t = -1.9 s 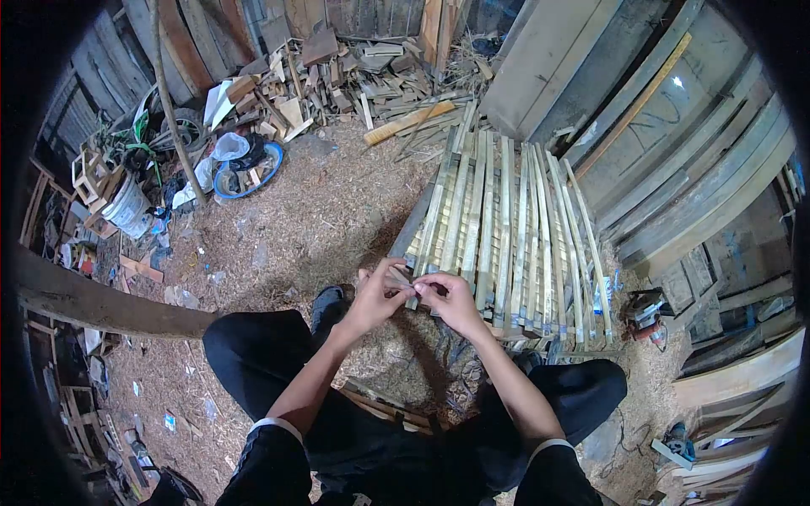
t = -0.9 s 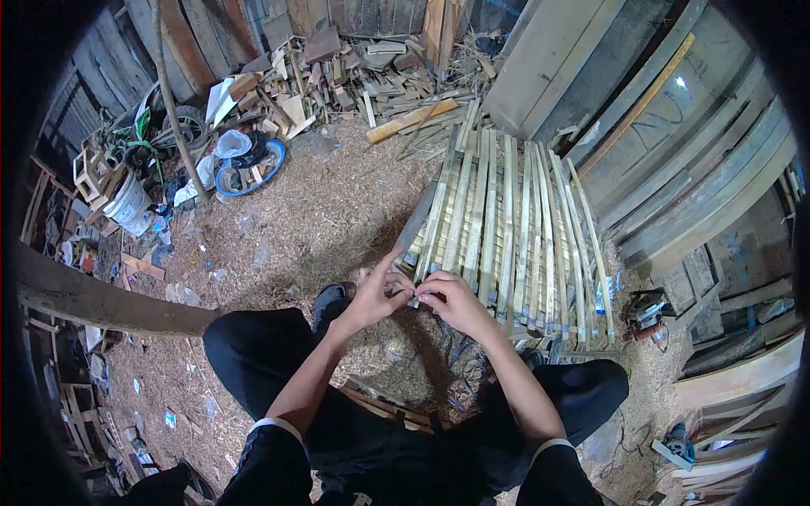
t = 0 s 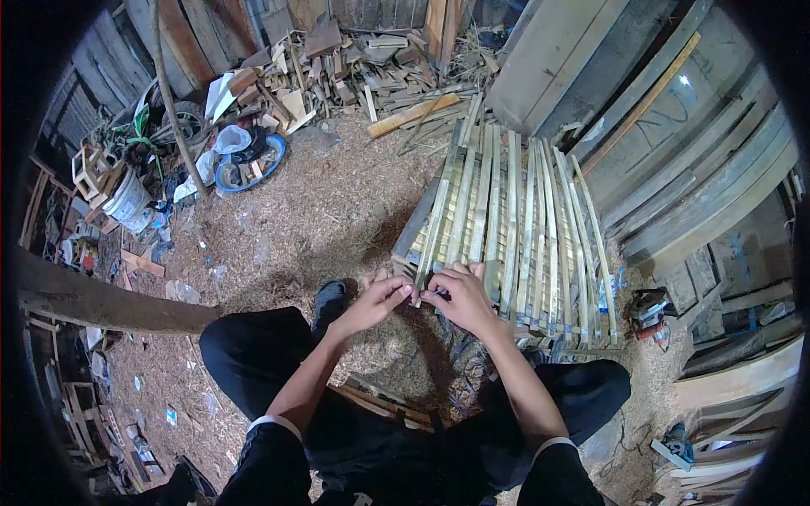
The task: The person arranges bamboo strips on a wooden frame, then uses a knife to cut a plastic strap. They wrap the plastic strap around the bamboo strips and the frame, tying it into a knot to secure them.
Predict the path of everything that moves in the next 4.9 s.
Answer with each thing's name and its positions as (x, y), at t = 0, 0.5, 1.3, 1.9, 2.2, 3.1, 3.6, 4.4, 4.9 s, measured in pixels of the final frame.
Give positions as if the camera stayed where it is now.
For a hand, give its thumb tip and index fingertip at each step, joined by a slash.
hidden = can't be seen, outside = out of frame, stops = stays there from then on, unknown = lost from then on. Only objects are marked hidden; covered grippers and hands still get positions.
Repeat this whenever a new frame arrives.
left hand: (411, 292)/(413, 300) (409, 295)/(411, 302) (411, 290)/(414, 282) (417, 293)/(417, 286) (420, 294)/(421, 285) (412, 293)/(411, 286) (413, 293)/(415, 285) (411, 287)/(414, 280) (395, 289)/(393, 284)
right hand: (426, 296)/(435, 292) (425, 299)/(440, 298) (438, 295)/(432, 270) (439, 280)/(440, 273) (426, 290)/(425, 281) (425, 295)/(423, 289) (423, 292)/(424, 290) (422, 294)/(421, 290) (438, 296)/(444, 294)

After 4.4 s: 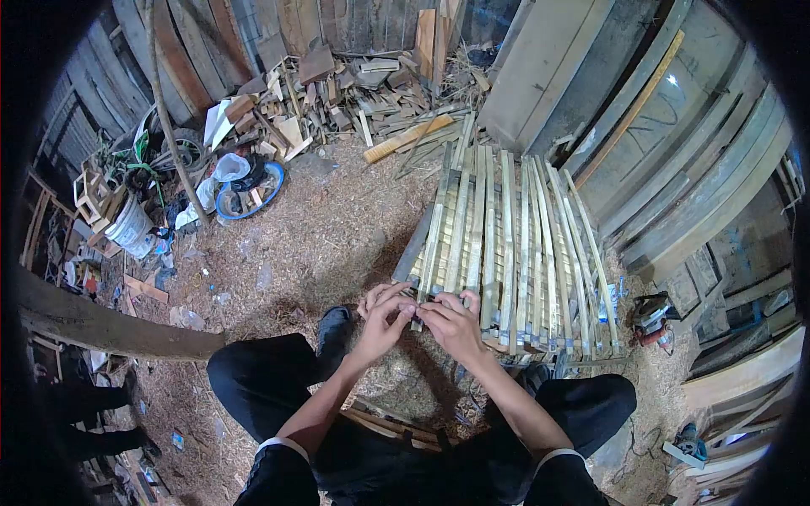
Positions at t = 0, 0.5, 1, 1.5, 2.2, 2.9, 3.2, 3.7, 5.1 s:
left hand: (412, 312)/(414, 305) (397, 314)/(394, 309) (365, 317)/(355, 309) (407, 321)/(410, 311) (408, 326)/(410, 317) (407, 329)/(409, 319) (408, 327)/(413, 317) (413, 332)/(411, 319) (404, 322)/(396, 320)
right hand: (423, 318)/(422, 314) (438, 319)/(444, 317) (452, 318)/(457, 316) (433, 319)/(441, 315) (430, 314)/(447, 320) (431, 318)/(449, 320) (431, 316)/(447, 318) (431, 313)/(446, 316) (439, 313)/(452, 317)

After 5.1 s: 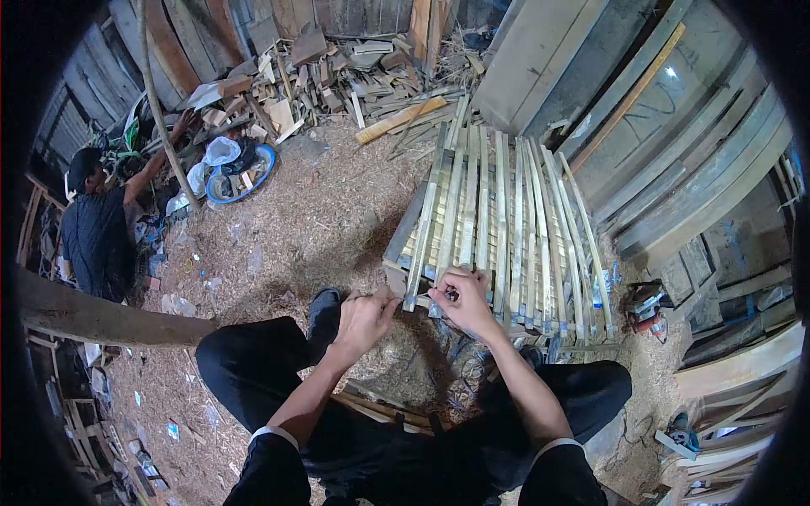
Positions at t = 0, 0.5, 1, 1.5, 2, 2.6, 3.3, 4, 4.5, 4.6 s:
left hand: (395, 303)/(387, 300) (394, 302)/(390, 296) (389, 288)/(382, 294) (390, 276)/(393, 279) (394, 280)/(394, 285) (391, 284)/(391, 281) (393, 310)/(398, 299) (410, 317)/(403, 309) (404, 309)/(411, 308) (404, 310)/(410, 307)
right hand: (431, 294)/(445, 297) (422, 298)/(425, 290) (416, 292)/(425, 263) (414, 292)/(413, 268) (417, 290)/(416, 280) (420, 291)/(425, 274) (429, 286)/(433, 269) (435, 302)/(437, 293) (437, 306)/(434, 298) (438, 306)/(433, 298)

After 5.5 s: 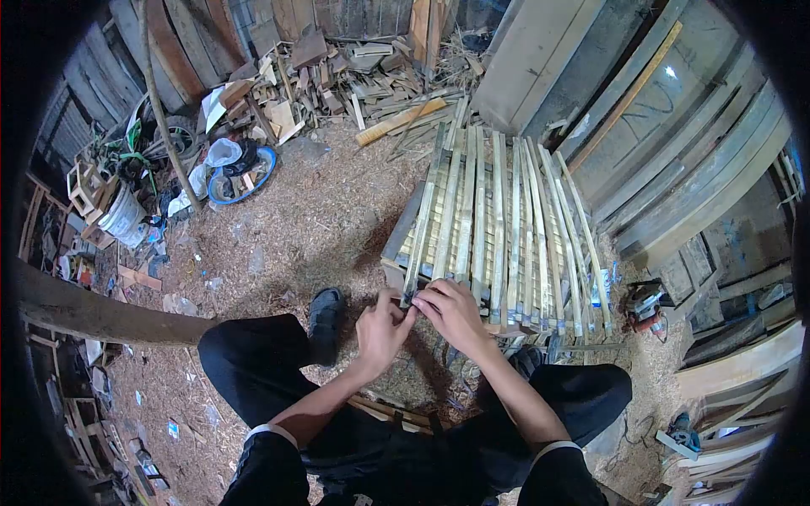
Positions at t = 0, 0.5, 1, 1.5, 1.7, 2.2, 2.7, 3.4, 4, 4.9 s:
left hand: (412, 310)/(396, 296) (406, 295)/(401, 293) (404, 288)/(400, 286) (401, 285)/(395, 283) (402, 287)/(396, 286) (396, 282)/(393, 282) (396, 278)/(392, 280) (397, 288)/(394, 280) (389, 309)/(388, 302) (396, 312)/(391, 305)
right hand: (420, 304)/(420, 298) (427, 301)/(426, 291) (422, 310)/(428, 307) (425, 316)/(430, 312) (423, 317)/(430, 314) (418, 303)/(426, 299) (412, 308)/(418, 308) (418, 304)/(423, 304) (413, 302)/(422, 298) (409, 313)/(413, 309)

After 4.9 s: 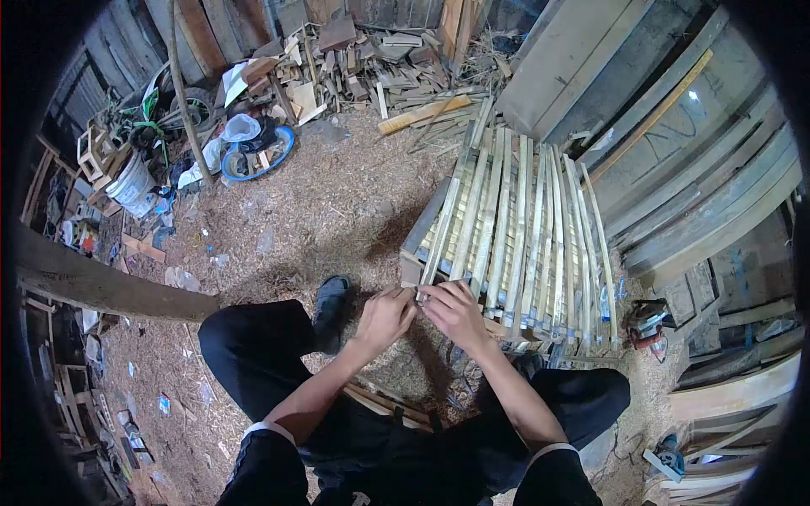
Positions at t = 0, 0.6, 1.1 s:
left hand: (412, 307)/(407, 300) (412, 312)/(409, 308) (419, 289)/(417, 282)
right hand: (425, 309)/(430, 305) (427, 308)/(431, 303) (431, 285)/(429, 280)

